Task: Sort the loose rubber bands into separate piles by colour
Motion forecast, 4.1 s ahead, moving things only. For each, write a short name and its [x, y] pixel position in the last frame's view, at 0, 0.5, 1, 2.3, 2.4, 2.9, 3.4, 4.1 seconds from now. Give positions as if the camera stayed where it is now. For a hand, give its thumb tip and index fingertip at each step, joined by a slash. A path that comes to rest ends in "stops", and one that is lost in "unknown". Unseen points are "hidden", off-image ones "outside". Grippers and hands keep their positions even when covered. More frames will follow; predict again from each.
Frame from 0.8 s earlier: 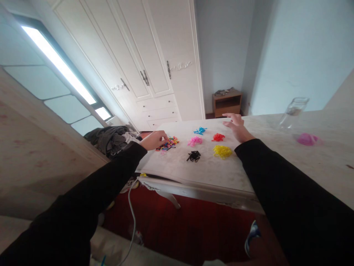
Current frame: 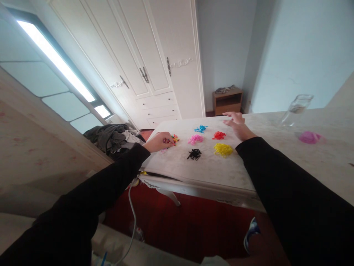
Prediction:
left hand: [174, 145]/[174, 145] [178, 141]/[175, 143] [214, 125]/[211, 127] [211, 126]/[212, 127] [212, 127]/[212, 126] [213, 127]/[212, 128] [212, 128]/[209, 129] [212, 129]/[210, 130]
right hand: [223, 122]/[222, 116] [222, 122]/[221, 117] [216, 123]/[216, 124] [215, 122]/[219, 122] [215, 123]/[218, 121] [213, 124]/[216, 125] [225, 113]/[228, 117] [219, 117]/[223, 122]

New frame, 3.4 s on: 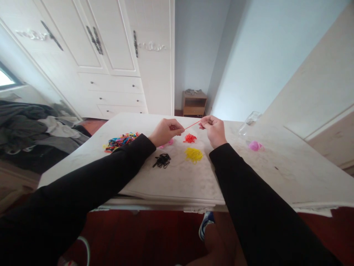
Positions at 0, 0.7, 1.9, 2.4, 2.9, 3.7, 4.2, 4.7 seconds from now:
red rubber band: [192, 125] [190, 127] [190, 132] [189, 134] hidden hidden hidden hidden
yellow rubber band: hidden hidden [184, 129] [183, 130] [186, 133] [188, 130] [187, 130] [195, 125]
right hand: [199, 117]/[201, 121] [194, 120]/[196, 125] [193, 130]/[192, 132] [192, 130]/[192, 132] [190, 130]/[190, 131] [189, 129]/[192, 132] [189, 129]/[191, 131] [203, 118]/[202, 121]

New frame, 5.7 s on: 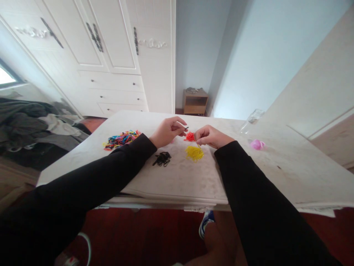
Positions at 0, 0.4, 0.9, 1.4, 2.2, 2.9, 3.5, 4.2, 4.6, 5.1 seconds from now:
black rubber band: [186, 129] [186, 128] [187, 129] [187, 130] [194, 135] stops
left hand: [186, 131]/[185, 126] [185, 131]/[185, 127] [187, 131]/[186, 127] [188, 132]/[186, 127] [194, 138]/[194, 138] [195, 139]/[192, 139] [192, 139]/[191, 139] [194, 139]/[191, 139] [191, 140]/[191, 140] [194, 138]/[192, 137]
right hand: [196, 144]/[199, 145] [196, 144]/[199, 145] [200, 138]/[203, 141] [197, 136]/[201, 139] [198, 132]/[200, 141] [193, 134]/[194, 142] [192, 136]/[191, 143] [193, 134]/[193, 143] [191, 136]/[192, 144] [195, 133]/[193, 144]

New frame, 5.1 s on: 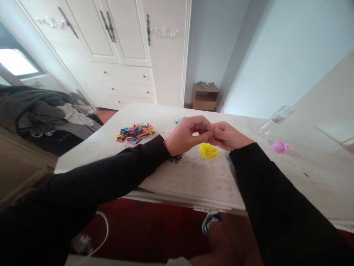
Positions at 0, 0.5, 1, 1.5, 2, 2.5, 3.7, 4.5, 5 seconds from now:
right hand: [215, 129]/[210, 141] [213, 129]/[210, 142] [211, 131]/[210, 142] [215, 129]/[210, 141] [214, 130]/[209, 142] [213, 129]/[209, 142] [213, 132]/[208, 144] [223, 124]/[211, 143] [229, 106]/[212, 134]

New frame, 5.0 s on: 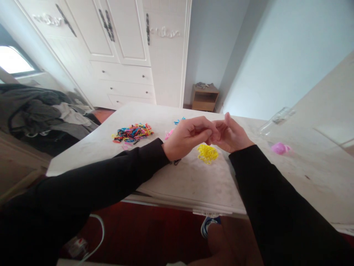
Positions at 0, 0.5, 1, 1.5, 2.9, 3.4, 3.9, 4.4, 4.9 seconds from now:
black rubber band: [213, 136] [216, 136] [187, 153] [181, 162] hidden hidden hidden hidden hidden
left hand: [215, 132]/[216, 137] [221, 136]/[216, 139] [188, 155]/[186, 155] [186, 167]/[181, 164] [126, 132]/[124, 133] [127, 131]/[128, 129] stops
right hand: [230, 106]/[213, 135] [231, 104]/[213, 133] [227, 104]/[211, 132] [227, 106]/[212, 132] [223, 114]/[213, 133] [218, 116]/[211, 135] [218, 117]/[211, 135] stops

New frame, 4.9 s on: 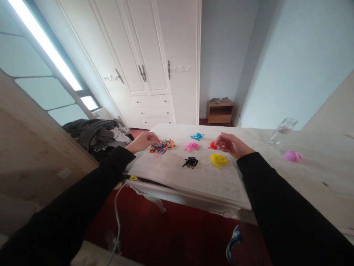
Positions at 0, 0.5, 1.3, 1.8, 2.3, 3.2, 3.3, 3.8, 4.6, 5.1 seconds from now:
small bunch of pink and yellow rubber bands: hidden hidden hidden [160, 140] [165, 138] [211, 135] [209, 136] [207, 137] [212, 137] [214, 133]
left hand: [159, 143]/[158, 142] [161, 144]/[160, 142] [162, 144]/[163, 143] [160, 140]/[159, 141] [169, 138]/[166, 138] [212, 136]/[210, 136] [209, 135]/[207, 134] [208, 136]/[206, 138] [211, 137]/[209, 140] [208, 135]/[203, 138]
right hand: [219, 133]/[217, 145] [218, 133]/[217, 146] [217, 134]/[217, 146] [217, 135]/[217, 146] [216, 135]/[217, 147] [214, 133]/[214, 134] [215, 131]/[216, 132] [214, 134]/[215, 133] [211, 135]/[214, 137] [221, 129]/[224, 131]

